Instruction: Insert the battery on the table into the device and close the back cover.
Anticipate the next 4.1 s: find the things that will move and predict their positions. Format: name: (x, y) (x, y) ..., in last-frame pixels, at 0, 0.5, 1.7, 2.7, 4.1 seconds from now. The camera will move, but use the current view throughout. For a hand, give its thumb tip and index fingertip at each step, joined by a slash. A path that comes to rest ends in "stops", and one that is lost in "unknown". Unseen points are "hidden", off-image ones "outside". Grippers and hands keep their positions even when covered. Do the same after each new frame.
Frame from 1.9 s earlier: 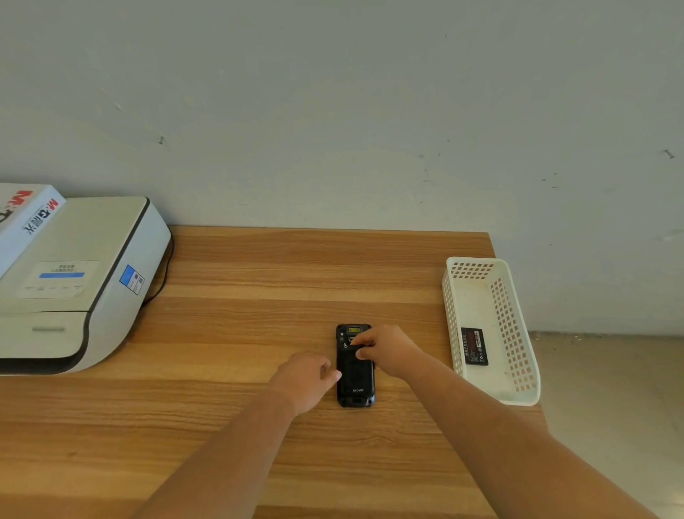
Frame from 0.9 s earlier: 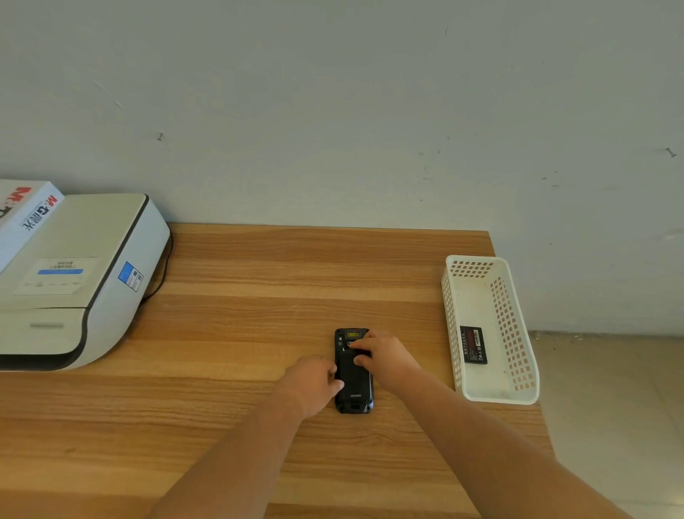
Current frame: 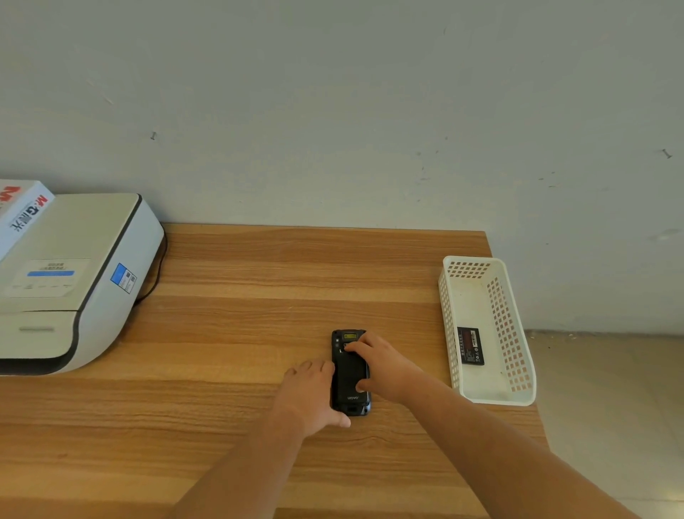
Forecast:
left hand: (350, 416)/(334, 369) (348, 409)/(334, 364) (349, 377)/(339, 353) (348, 387)/(347, 357) (343, 360)/(351, 342)
right hand: (358, 384)/(346, 341) (361, 384)/(347, 342) (362, 374)/(362, 354) (358, 377)/(357, 354) (361, 362)/(355, 342)

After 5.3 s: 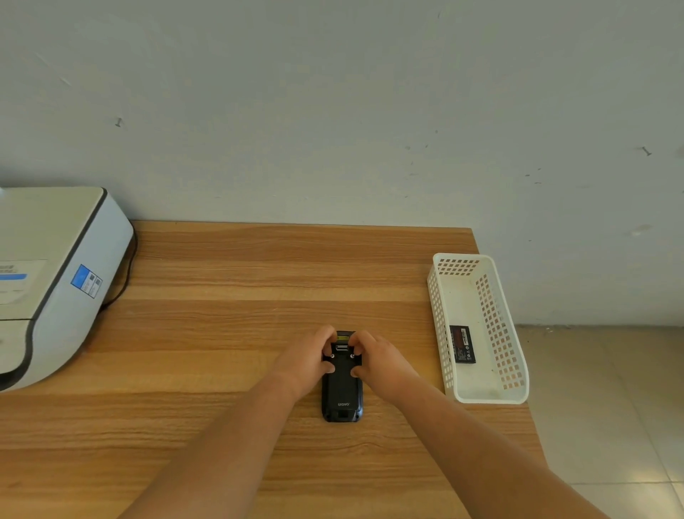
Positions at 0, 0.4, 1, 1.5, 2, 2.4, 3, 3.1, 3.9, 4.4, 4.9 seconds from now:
left hand: (333, 364)/(338, 342) (338, 369)/(338, 342) (337, 369)/(337, 341) (337, 366)/(335, 341) (337, 367)/(334, 342) (337, 367)/(334, 343) (335, 355)/(324, 354) (334, 355)/(325, 354) (333, 363)/(323, 354) (340, 385)/(325, 373) (333, 407)/(321, 386)
right hand: (354, 369)/(348, 344) (352, 370)/(347, 344) (352, 370)/(356, 350) (352, 370)/(356, 351) (353, 368)/(357, 352) (353, 369)/(357, 353) (347, 358)/(363, 352) (347, 359)/(362, 351) (353, 363)/(363, 359) (349, 384)/(362, 372) (349, 408)/(360, 379)

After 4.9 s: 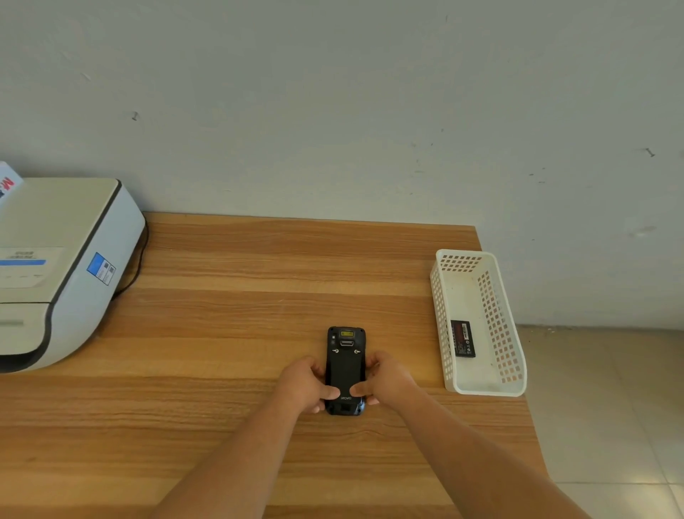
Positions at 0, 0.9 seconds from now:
left hand: (335, 395)/(324, 375) (336, 349)/(326, 352)
right hand: (351, 397)/(362, 369) (353, 351)/(367, 351)

